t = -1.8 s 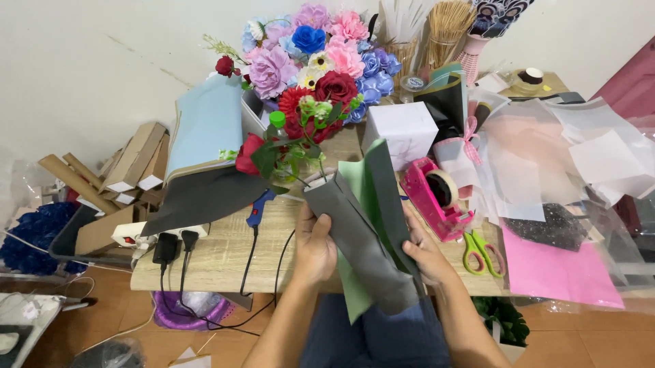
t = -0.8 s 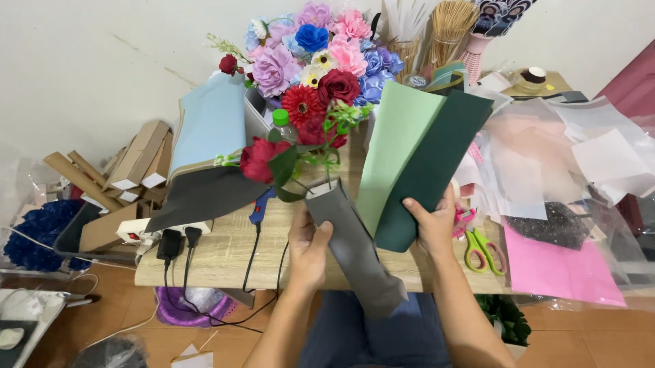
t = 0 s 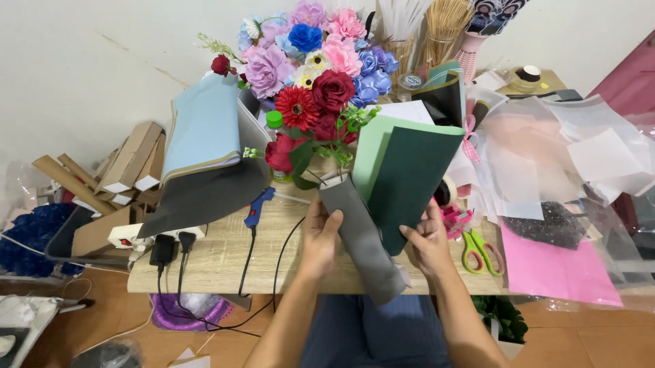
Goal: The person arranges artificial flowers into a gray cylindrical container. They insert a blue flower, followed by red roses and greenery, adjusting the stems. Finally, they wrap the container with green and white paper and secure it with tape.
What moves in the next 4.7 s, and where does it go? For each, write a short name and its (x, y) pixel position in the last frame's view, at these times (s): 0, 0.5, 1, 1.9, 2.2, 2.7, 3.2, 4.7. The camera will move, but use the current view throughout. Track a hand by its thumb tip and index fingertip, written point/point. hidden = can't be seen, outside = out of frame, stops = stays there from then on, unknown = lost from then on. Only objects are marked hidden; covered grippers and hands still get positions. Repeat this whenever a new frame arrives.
red rose bouquet in gray wrapped container: (341, 199) (331, 198) (340, 195) (346, 191) (351, 191) (331, 204) (339, 212) (346, 228)
two-tone green wrapping paper: (403, 179) (396, 193) (391, 211) (395, 179) (396, 185) (381, 191) (363, 226) (374, 231)
left hand: (341, 210)/(332, 185) (332, 211)/(318, 186) (342, 217)/(328, 191) (346, 207)/(326, 179) (352, 207)/(332, 176) (331, 222)/(313, 198) (335, 230)/(325, 208) (342, 239)/(337, 233)
right hand: (399, 230)/(420, 189) (399, 235)/(406, 217) (394, 256)/(388, 237) (393, 232)/(393, 220) (401, 229)/(402, 216) (398, 213)/(409, 192) (377, 230)/(379, 203) (520, 143)/(529, 132)

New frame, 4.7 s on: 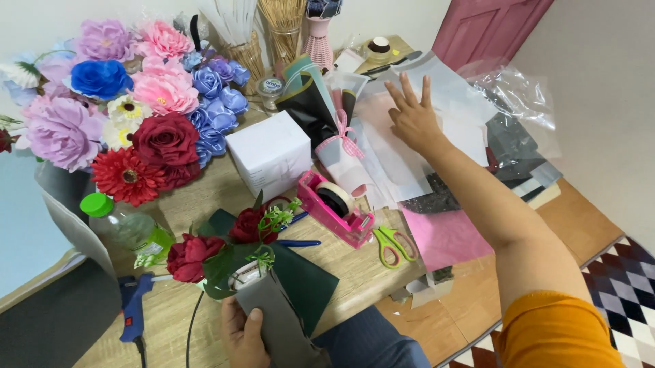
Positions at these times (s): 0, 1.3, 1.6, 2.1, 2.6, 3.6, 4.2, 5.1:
red rose bouquet in gray wrapped container: (256, 286) (263, 289) (258, 289) (266, 288) (275, 288) (244, 343) (241, 344) (261, 311)
translucent white paper sheet: (384, 148) (384, 148) (384, 148) (393, 141) (390, 180) (302, 297) (281, 295) (268, 285)
left hand: (254, 304)/(248, 294) (259, 305)/(250, 291) (257, 309)/(243, 295) (268, 306)/(257, 293) (272, 307)/(262, 283) (237, 357)/(237, 327) (243, 357)/(227, 330) (255, 340)/(234, 330)
right hand: (393, 126)/(396, 115) (416, 102)/(450, 80) (401, 186)/(395, 169) (393, 168)/(396, 173) (395, 239)/(411, 244) outside/(298, 351) (292, 318)/(282, 296) (285, 358)/(270, 302)

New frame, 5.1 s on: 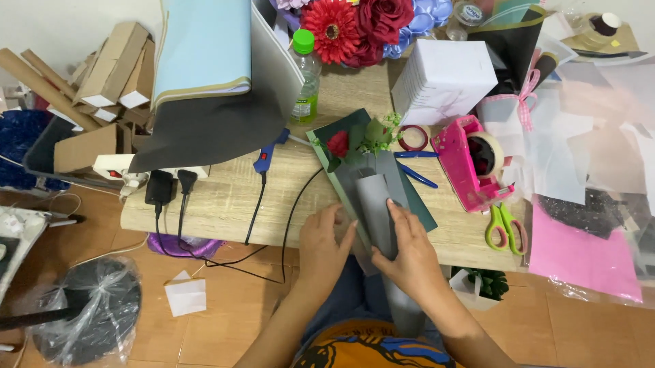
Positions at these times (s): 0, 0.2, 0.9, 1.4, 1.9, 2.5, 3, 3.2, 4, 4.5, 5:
red rose bouquet in gray wrapped container: (376, 204) (375, 204) (381, 203) (383, 211) (379, 208) (378, 207) (381, 207) (381, 206) (394, 202) (412, 215) (414, 216)
translucent white paper sheet: (387, 189) (388, 187) (394, 179) (399, 195) (393, 192) (389, 192) (386, 194) (386, 194) (399, 194) (414, 218) (420, 222)
left hand: (359, 224)/(343, 207) (366, 232)/(350, 213) (378, 240)/(368, 219) (384, 249)/(370, 222) (381, 246)/(368, 218) (381, 244)/(365, 217) (381, 250)/(372, 224) (381, 251)/(377, 224) (393, 235)/(403, 210) (413, 240)/(422, 203) (408, 228)/(421, 204)
right hand: (375, 252)/(389, 202) (372, 252)/(388, 201) (385, 237)/(395, 202) (394, 238)/(424, 196) (403, 232)/(415, 206) (405, 233)/(411, 208) (390, 253)/(400, 222) (389, 254)/(401, 221) (404, 248)/(429, 205) (422, 238)/(448, 191) (513, 182)/(521, 174)

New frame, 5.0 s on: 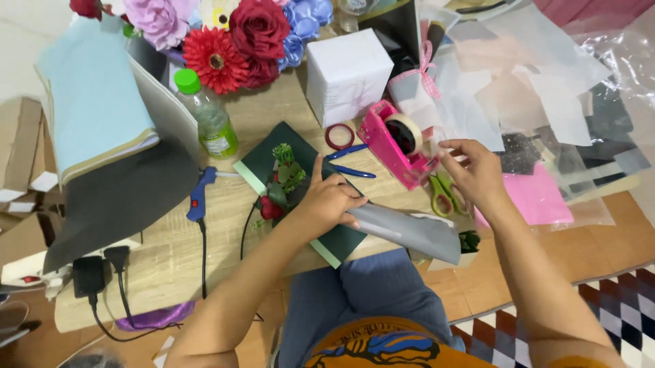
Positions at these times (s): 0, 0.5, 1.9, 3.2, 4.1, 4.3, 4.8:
red rose bouquet in gray wrapped container: (363, 213) (365, 215) (368, 216) (365, 212) (376, 219) stops
translucent white paper sheet: (370, 217) (373, 218) (376, 220) (374, 219) (385, 224) stops
pink tape dispenser: (399, 144) (403, 147) (389, 158) (398, 159) stops
left hand: (361, 227)/(366, 199) (364, 226)/(368, 200) (361, 226)/(371, 203) (366, 225)/(373, 202) (377, 227)/(385, 205) stops
right hand: (436, 156)/(440, 146) (421, 151)/(421, 155) (410, 160)/(415, 162) (411, 185)/(408, 190) (411, 182)/(409, 187) (408, 189)/(407, 189) (406, 193)/(410, 194)

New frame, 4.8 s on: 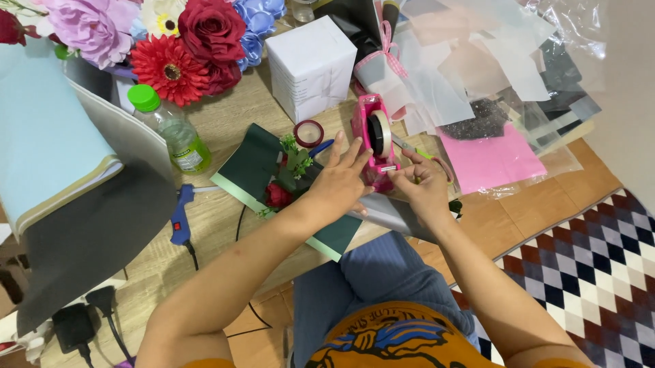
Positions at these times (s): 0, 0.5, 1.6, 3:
red rose bouquet in gray wrapped container: (363, 205) (363, 205) (345, 217) (343, 226)
translucent white paper sheet: (374, 209) (376, 210) (355, 219) (357, 226)
left hand: (367, 212)/(370, 188) (366, 213)/(369, 189) (358, 210)/(361, 208) (349, 231)/(345, 210)
right hand: (390, 174)/(393, 174) (392, 177)/(396, 177) (370, 239)/(377, 208) (377, 209)/(379, 187)

